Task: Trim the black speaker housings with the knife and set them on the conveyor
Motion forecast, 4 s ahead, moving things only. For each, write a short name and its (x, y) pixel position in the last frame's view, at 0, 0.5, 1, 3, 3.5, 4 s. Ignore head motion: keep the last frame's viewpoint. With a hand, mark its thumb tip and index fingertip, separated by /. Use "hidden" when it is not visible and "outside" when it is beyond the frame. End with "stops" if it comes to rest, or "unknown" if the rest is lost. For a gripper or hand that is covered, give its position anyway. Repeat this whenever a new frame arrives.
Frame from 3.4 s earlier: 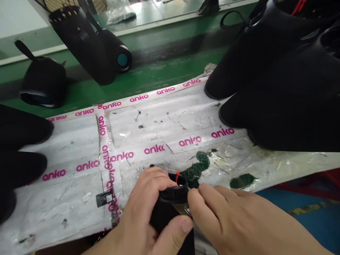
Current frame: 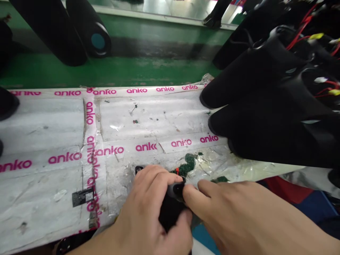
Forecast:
black speaker housing: (172, 210) (174, 212) (178, 213) (159, 212) (145, 221) (143, 215)
left hand: (179, 203)/(186, 185) (175, 209)/(182, 187) (187, 221)/(186, 187) (163, 207)/(170, 185) (148, 213)/(152, 181) (145, 213)/(147, 180)

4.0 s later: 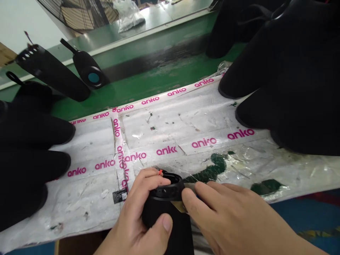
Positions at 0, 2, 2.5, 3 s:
black speaker housing: (167, 214) (152, 215) (162, 215) (169, 216)
left hand: (170, 213)/(168, 182) (165, 219)/(160, 183) (168, 219)/(172, 187) (171, 218)/(181, 188)

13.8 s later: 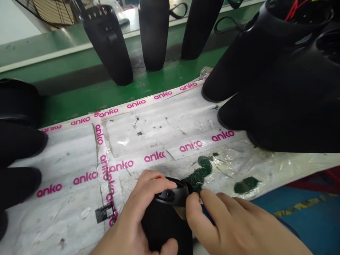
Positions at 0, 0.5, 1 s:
black speaker housing: (166, 222) (179, 232) (175, 228)
blue utility knife: hidden (215, 207) (216, 230)
left hand: (167, 201)/(177, 186) (173, 233)/(191, 191) (168, 232)/(178, 189)

